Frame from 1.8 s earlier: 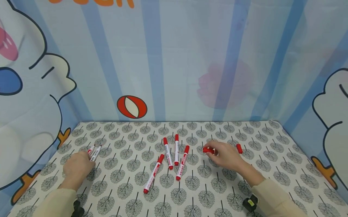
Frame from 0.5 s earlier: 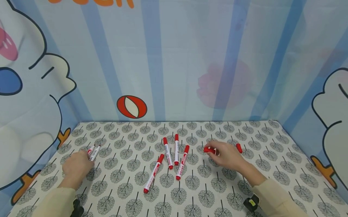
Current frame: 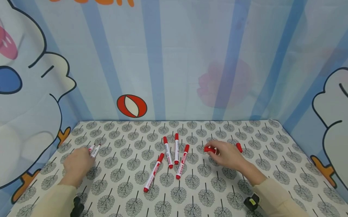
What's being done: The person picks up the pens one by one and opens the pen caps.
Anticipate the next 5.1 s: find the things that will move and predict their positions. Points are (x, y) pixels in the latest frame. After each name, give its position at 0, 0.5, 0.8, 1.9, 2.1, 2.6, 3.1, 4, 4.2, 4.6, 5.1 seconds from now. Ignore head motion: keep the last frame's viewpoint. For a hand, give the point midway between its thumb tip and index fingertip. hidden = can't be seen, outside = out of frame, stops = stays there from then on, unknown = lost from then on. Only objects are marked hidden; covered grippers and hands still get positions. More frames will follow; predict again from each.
red marker cap: (210, 149) (212, 147) (215, 145) (236, 137) (239, 136) (245, 139) (246, 143) (244, 145) stops
left hand: (96, 157) (102, 152) (107, 150) (130, 150) (132, 151) (139, 153) (142, 154) (145, 156) stops
right hand: (204, 147) (206, 145) (209, 144) (228, 136) (233, 135) (238, 138) (239, 142) (239, 142) (239, 143) (240, 142) (239, 139)

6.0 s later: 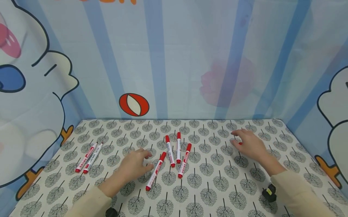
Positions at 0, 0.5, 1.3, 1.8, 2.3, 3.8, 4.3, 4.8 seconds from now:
white marker with red label: (156, 171) (156, 171) (157, 169) (155, 167) (153, 161) (174, 148) (182, 150) (184, 151)
red marker cap: (163, 156) (163, 156) (163, 156) (163, 156) (161, 153) (187, 146) (195, 148) (198, 150)
left hand: (154, 157) (158, 161) (160, 166) (156, 167) (151, 162) (170, 146) (178, 147) (178, 149)
right hand: (227, 135) (217, 137) (205, 143) (203, 144) (202, 145) (194, 143) (190, 146) (191, 148)

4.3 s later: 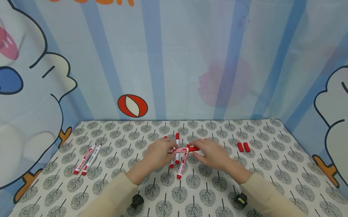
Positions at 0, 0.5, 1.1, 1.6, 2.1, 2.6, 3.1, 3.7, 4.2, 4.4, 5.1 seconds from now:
white marker with red label: (181, 151) (183, 151) (182, 150) (184, 151) (185, 151) (172, 148) (169, 146) (165, 148) (159, 147) (154, 146) (130, 147)
red marker cap: (194, 149) (196, 150) (196, 150) (198, 150) (199, 150) (211, 145) stops
left hand: (176, 148) (177, 149) (175, 148) (177, 149) (178, 148) (167, 146) (164, 145) (161, 146) (155, 147) (150, 146) (130, 150)
right hand: (188, 146) (190, 149) (190, 147) (192, 148) (193, 149) (204, 145) (205, 144) stops

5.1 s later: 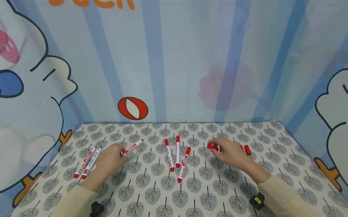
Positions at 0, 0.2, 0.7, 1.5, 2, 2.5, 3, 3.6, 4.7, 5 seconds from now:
white marker with red label: (130, 150) (124, 151) (116, 155) (106, 157) (104, 157) (102, 157) (102, 157) (99, 162) stops
red marker cap: (213, 147) (214, 148) (215, 147) (215, 148) (217, 148) (217, 147) (217, 147) (218, 147) (223, 142) (226, 141)
left hand: (130, 153) (124, 154) (116, 158) (106, 164) (105, 163) (102, 163) (102, 162) (101, 163) (113, 152) (120, 151)
right hand: (207, 144) (208, 145) (209, 144) (210, 145) (211, 145) (212, 145) (212, 145) (212, 145) (218, 141) (220, 140)

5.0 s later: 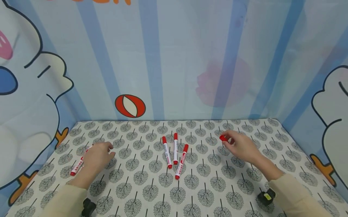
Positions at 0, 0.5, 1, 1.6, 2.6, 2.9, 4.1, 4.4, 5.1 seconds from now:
red marker cap: (223, 138) (232, 134) (241, 133) (250, 137) (251, 143) (251, 143) hidden hidden hidden
left hand: (118, 149) (127, 146) (136, 148) (147, 148) (157, 149) (159, 149) (164, 147) (166, 147) (166, 151)
right hand: (218, 138) (225, 133) (234, 132) (243, 137) (245, 143) (245, 143) (240, 136) (233, 135) (219, 138)

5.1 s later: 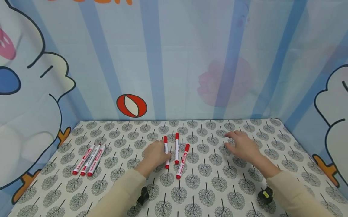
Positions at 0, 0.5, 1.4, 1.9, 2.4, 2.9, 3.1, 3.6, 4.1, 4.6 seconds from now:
white marker with red cap: (166, 150) (166, 148) (161, 145) (161, 142) (164, 142) (171, 143) (174, 144) (180, 146) (185, 148) (186, 149)
left hand: (167, 150) (162, 152) (158, 148) (157, 144) (159, 143) (166, 143) (168, 143) (173, 144) (178, 146) (179, 147)
right hand: (220, 137) (215, 139) (211, 140) (209, 140) (206, 141) (202, 142) (200, 142) (197, 142) (193, 145) (193, 147)

